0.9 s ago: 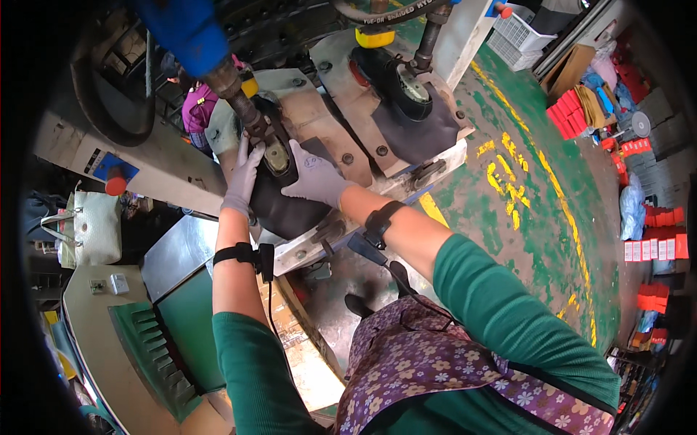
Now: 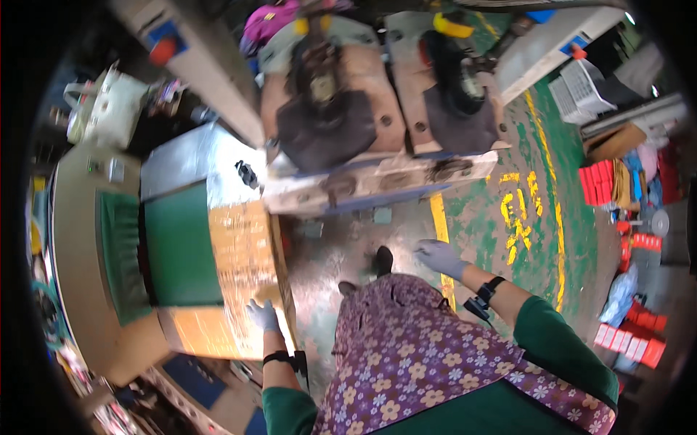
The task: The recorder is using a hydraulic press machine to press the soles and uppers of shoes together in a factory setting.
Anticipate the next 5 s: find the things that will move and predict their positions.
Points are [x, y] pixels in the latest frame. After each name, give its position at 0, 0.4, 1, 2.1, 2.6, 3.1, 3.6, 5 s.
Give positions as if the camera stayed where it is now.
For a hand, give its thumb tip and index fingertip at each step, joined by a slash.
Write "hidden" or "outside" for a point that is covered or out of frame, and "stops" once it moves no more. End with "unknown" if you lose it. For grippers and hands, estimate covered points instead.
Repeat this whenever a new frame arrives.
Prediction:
black leather shoe: [455, 74] [455, 74] [455, 74] [449, 77] [458, 143] [349, 369] outside hidden
left hand: [266, 300]/[249, 299] [289, 327]/[270, 322] [291, 319]/[274, 312] [330, 347]/[325, 339] [336, 350]/[331, 341] [366, 366]/[343, 339] outside outside
right hand: [416, 256]/[414, 252] [471, 315]/[471, 311] [414, 265]/[417, 266] [442, 79]/[445, 79] [483, 160]/[471, 153] [381, 335]/[342, 322] outside [365, 138]/[383, 115]

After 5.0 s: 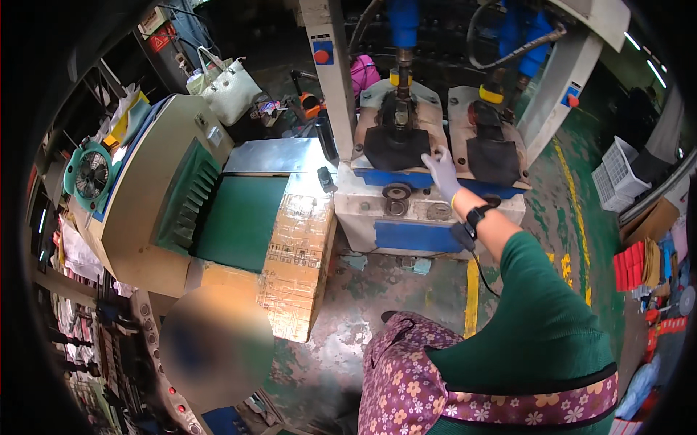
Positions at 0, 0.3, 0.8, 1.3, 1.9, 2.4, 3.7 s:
black leather shoe: [399, 117] [392, 109] [382, 137] [342, 250] [395, 133] [389, 120] [392, 119]
left hand: outside [289, 424]/[276, 419] [309, 394]/[305, 389] [299, 415]/[296, 406] [314, 371]/[313, 365] [332, 362]/[333, 360] [323, 375]/[326, 373]
right hand: [417, 158]/[432, 149] [374, 123]/[386, 124] [389, 118]/[384, 122] [367, 248]/[359, 244] [393, 135]/[400, 131] [384, 120]/[408, 116] [420, 276]/[422, 276]

